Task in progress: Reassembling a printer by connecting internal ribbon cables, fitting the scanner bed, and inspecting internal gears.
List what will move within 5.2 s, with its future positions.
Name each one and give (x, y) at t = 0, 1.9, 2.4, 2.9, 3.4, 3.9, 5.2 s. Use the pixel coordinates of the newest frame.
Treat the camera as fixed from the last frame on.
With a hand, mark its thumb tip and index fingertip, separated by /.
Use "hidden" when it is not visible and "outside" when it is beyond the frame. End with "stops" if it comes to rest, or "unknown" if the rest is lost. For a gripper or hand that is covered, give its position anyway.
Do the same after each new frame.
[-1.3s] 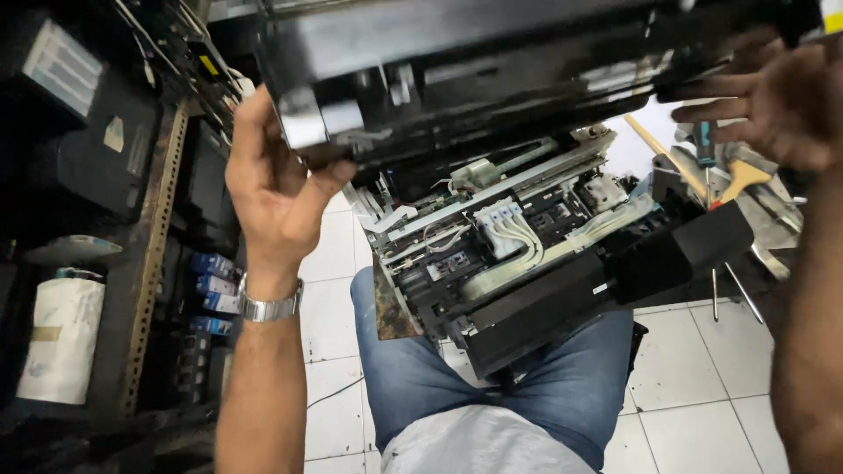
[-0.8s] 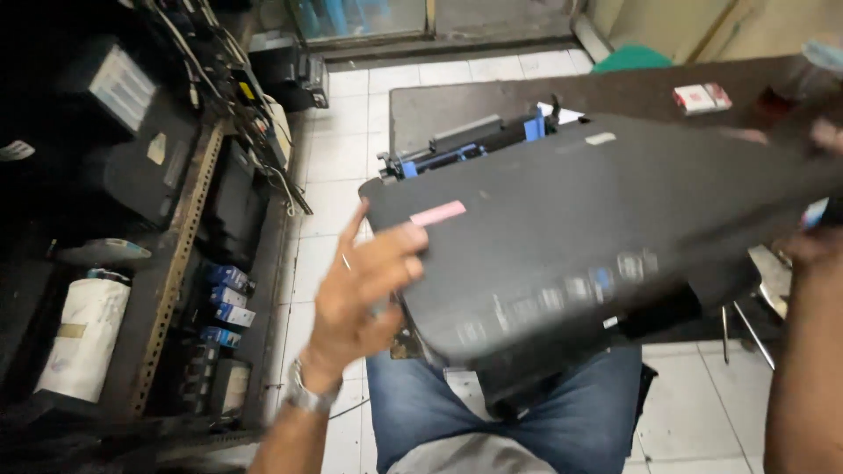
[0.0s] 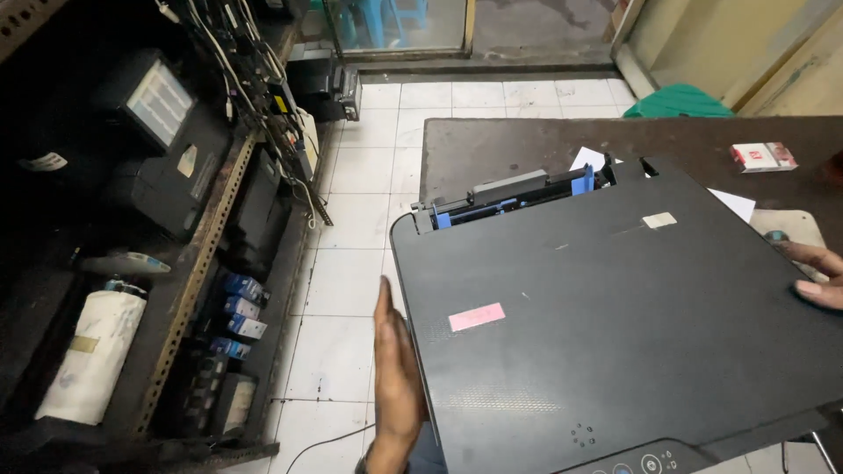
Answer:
black scanner unit with pink sticker: (606, 329) (539, 290) (533, 301) (526, 283) (555, 240) (574, 253) (603, 200)
printer base with exposed mechanism: (514, 200) (514, 200) (584, 334) (572, 322) (566, 314) (588, 284) (585, 253)
right hand: (796, 285)/(783, 246) (795, 264)/(742, 252) (828, 320)/(748, 291) (803, 339)/(774, 317) (792, 341)/(766, 319) (761, 282)/(746, 266) (790, 183)/(784, 205)

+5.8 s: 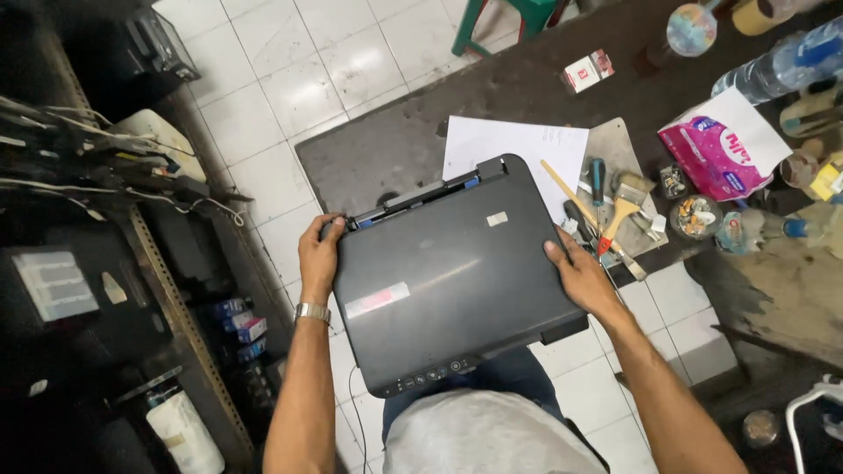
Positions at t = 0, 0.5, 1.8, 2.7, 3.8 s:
left hand: (340, 217)/(342, 213) (356, 211)/(339, 219) (354, 210)/(338, 220) (368, 332)/(358, 338) (351, 365)/(356, 351)
right hand: (546, 242)/(551, 227) (549, 239)/(554, 225) (551, 238)/(555, 224) (570, 306)/(577, 293) (555, 307)/(559, 307)

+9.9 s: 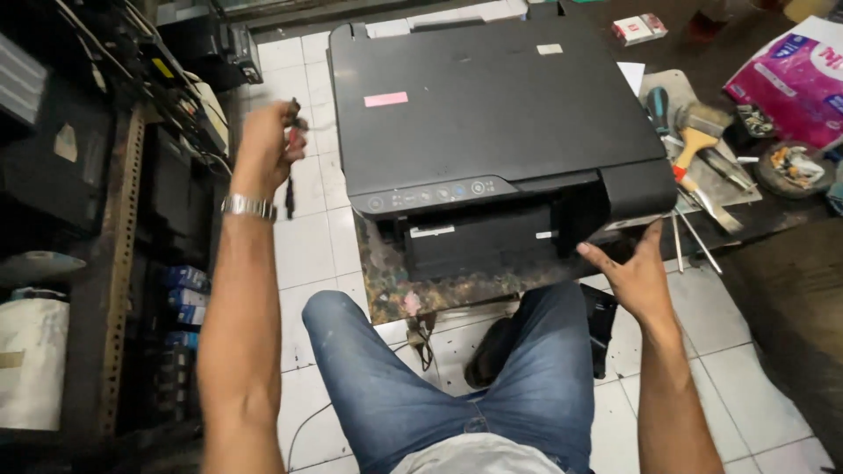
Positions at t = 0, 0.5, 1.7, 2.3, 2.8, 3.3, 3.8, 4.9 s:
black scanner unit with pink sticker: (490, 112) (491, 124) (493, 133) (517, 121) (525, 125) (475, 120) (461, 140) (443, 137)
printer base with exposed mechanism: (498, 178) (495, 188) (494, 193) (524, 182) (527, 183) (468, 178) (455, 185) (442, 172)
black power cable with red tape: (292, 145) (353, 10) (338, 42) (331, 87) (311, 124) (295, 145) (288, 179) hidden
left hand: (290, 109)/(296, 108) outside/(327, 2) (365, 63)/(362, 76) (370, 85)/(374, 92) (344, 102)/(361, 110) (344, 159)/(336, 138) (318, 171)/(322, 164) (320, 185)/(316, 175)
right hand: (582, 245)/(647, 201) (577, 237)/(666, 213) (586, 235)/(662, 207) (583, 226)/(649, 202) (618, 182)/(686, 134) (603, 146)/(665, 92) (571, 151)/(622, 83) (667, 167)/(657, 112)

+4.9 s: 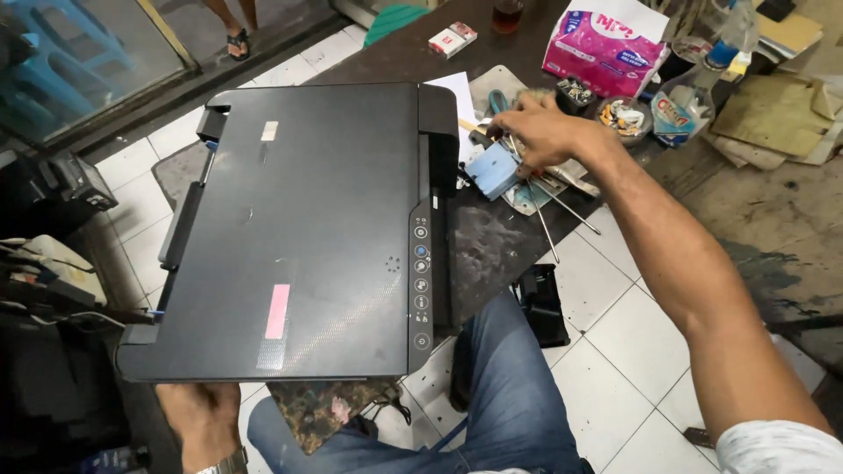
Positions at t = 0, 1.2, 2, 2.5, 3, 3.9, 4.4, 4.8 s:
black scanner unit with pink sticker: (303, 230) (327, 232) (363, 217) stops
printer base with exposed mechanism: (323, 257) (348, 262) (386, 260) stops
black power cable with red tape: hidden (150, 357) (173, 348) (211, 279) (210, 303) (219, 298) stops
blue-grey plastic box: (494, 171) (568, 144) (581, 134) stops
left hand: (187, 342)/(179, 331) (203, 340)/(199, 326) (185, 337)/(190, 336) (229, 267)/(234, 268) (226, 287)/(240, 299) (179, 374)/(181, 401) (79, 322)/(99, 290) (123, 267)/(177, 289)
right hand: (520, 175)/(491, 127) (587, 140)/(547, 107) (503, 177)/(500, 183) unknown

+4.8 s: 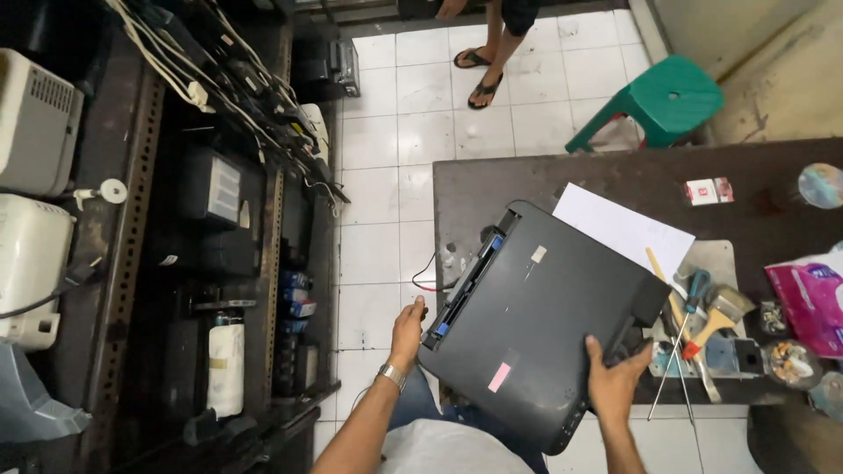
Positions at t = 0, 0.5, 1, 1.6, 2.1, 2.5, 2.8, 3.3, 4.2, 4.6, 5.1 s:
black scanner unit with pink sticker: (543, 323) (544, 320) (545, 320) (537, 317) (541, 308) (544, 302) (540, 313) (527, 319) (530, 322) (540, 320) (529, 325)
left hand: (419, 295)/(425, 301) (437, 290)/(439, 294) (414, 310)/(417, 310) (415, 315)/(426, 315) unknown
right hand: (592, 336)/(653, 343) (590, 347)/(617, 345) (579, 360)/(605, 363) (589, 355)/(606, 359) unknown

